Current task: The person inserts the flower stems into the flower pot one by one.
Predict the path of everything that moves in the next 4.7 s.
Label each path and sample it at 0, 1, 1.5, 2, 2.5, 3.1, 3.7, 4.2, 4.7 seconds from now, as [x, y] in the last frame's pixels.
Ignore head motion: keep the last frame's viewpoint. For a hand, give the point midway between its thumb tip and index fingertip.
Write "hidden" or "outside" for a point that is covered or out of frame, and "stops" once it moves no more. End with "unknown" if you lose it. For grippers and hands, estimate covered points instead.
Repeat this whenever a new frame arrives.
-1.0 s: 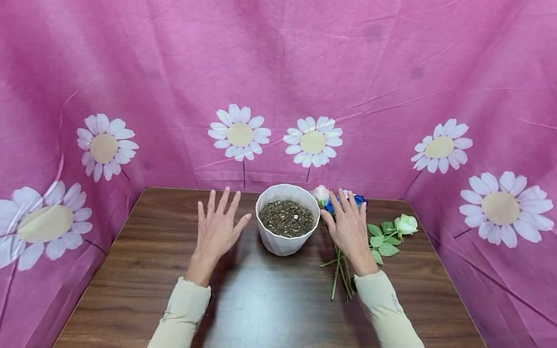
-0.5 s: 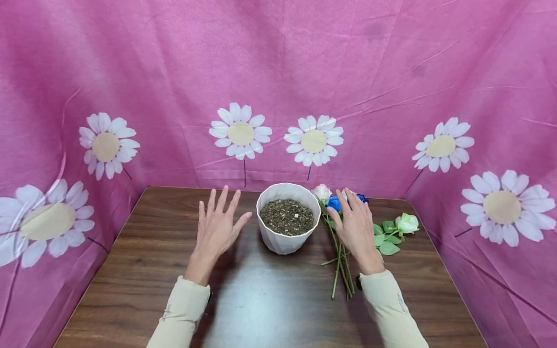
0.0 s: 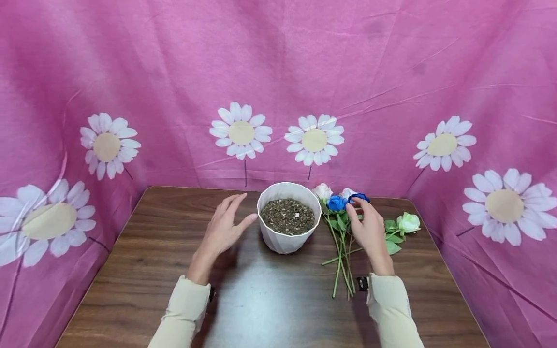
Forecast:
dark blue rose: [359, 208] [359, 208] [359, 208] [356, 215] [359, 216] [377, 199] [377, 187] [375, 172] [382, 162]
left hand: [255, 204] [262, 209] stops
right hand: [357, 202] [367, 230] [362, 237] [358, 245] [358, 247] [373, 228] [380, 214] [377, 201] [378, 188]

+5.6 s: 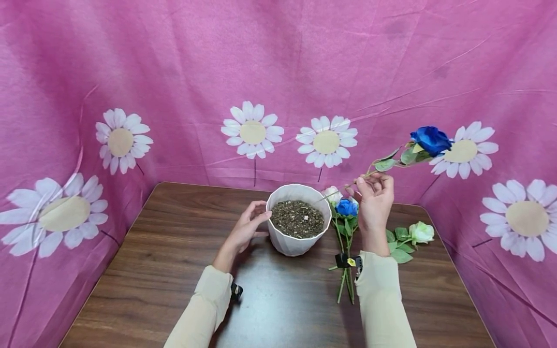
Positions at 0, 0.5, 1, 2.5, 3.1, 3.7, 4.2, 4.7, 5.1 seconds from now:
dark blue rose: [396, 159] [359, 156] [331, 154] [290, 166] [283, 167] [272, 164] stops
right hand: [372, 177] [339, 176] [318, 175] [296, 184] [289, 188] [306, 189] [341, 194] [361, 206] [365, 227]

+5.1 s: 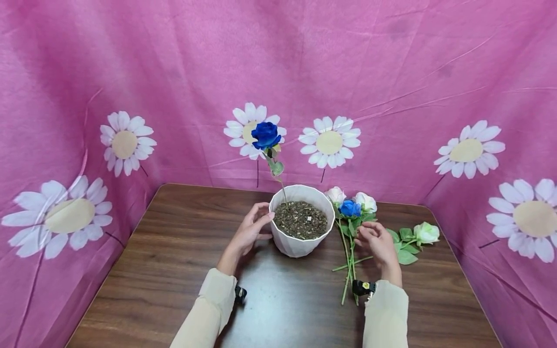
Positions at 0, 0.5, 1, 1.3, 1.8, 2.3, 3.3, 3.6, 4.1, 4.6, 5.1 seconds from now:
light blue rose: [351, 225] [351, 225] [351, 225] [351, 227] [356, 224] [375, 218] [395, 202] [401, 198] [403, 182] [404, 172] [390, 163]
right hand: [369, 228] [366, 240] [359, 251] [359, 253] [363, 248] [373, 234] [385, 217] [389, 210] [390, 196] [388, 186] [372, 179]

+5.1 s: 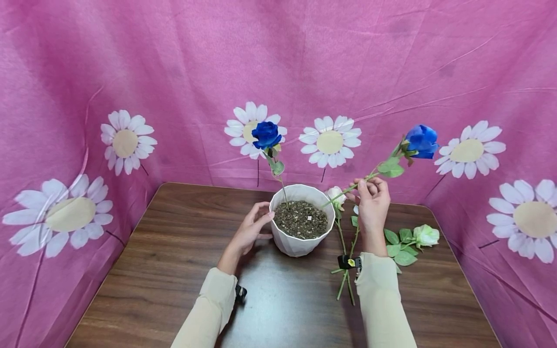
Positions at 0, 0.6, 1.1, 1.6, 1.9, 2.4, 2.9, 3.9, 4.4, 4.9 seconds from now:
light blue rose: [391, 163] [369, 161] [342, 159] [326, 160] [319, 162] [312, 162] [305, 167] stops
right hand: [372, 179] [351, 177] [334, 177] [323, 179] [318, 181] [313, 181] [308, 185] [308, 187] [323, 180] [355, 191]

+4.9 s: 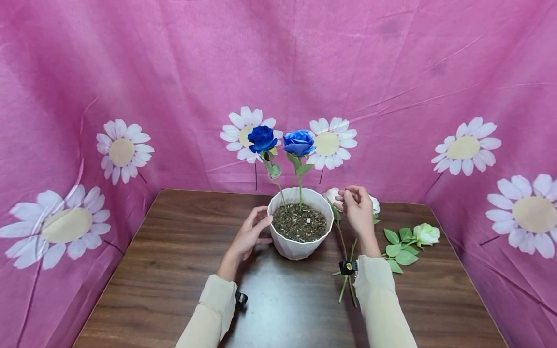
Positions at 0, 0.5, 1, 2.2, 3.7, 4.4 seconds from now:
pale pink rose: [337, 217] [337, 217] [337, 217] [343, 209] [379, 189] [394, 178]
right hand: [352, 191] [359, 208] [351, 227] [350, 229] [377, 205] [390, 192]

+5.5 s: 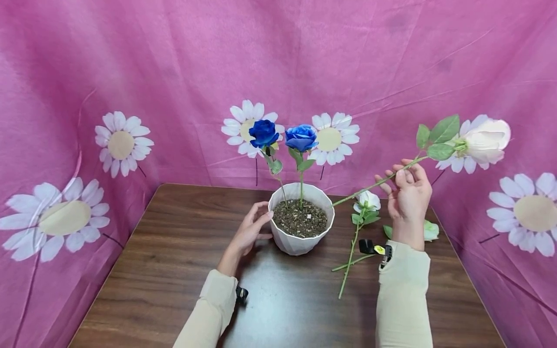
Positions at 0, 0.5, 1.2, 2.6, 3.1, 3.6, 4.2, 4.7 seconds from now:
pale pink rose: [426, 157] [409, 146] [364, 146] [333, 151] [329, 152] [324, 154] [319, 157] [309, 155]
right hand: [410, 165] [387, 160] [351, 164] [329, 172] [326, 175] [320, 177] [318, 181] [315, 179]

